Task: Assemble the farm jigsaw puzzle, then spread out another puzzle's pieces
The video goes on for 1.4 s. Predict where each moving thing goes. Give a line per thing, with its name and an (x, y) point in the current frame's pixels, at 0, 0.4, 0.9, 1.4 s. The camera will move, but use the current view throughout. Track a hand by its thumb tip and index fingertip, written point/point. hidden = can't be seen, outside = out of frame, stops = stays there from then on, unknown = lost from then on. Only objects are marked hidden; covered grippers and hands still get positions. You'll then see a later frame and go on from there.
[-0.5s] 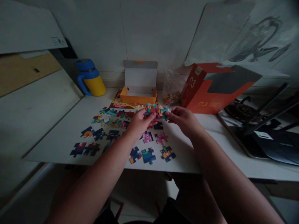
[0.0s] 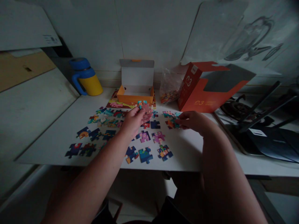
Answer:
small stack of puzzle pieces: (143, 105) (144, 108) (153, 114) (149, 109)
dark teal puzzle piece: (177, 123) (184, 125) hidden hidden
blue and orange puzzle piece: (147, 108) (150, 111) (159, 116) (173, 131)
left hand: (147, 108)/(147, 109) (151, 111)/(149, 111) (158, 114)/(158, 118) (153, 109)/(151, 114)
right hand: (175, 122)/(178, 123) (183, 122)/(189, 124) (161, 116)/(161, 118) (174, 126)/(176, 131)

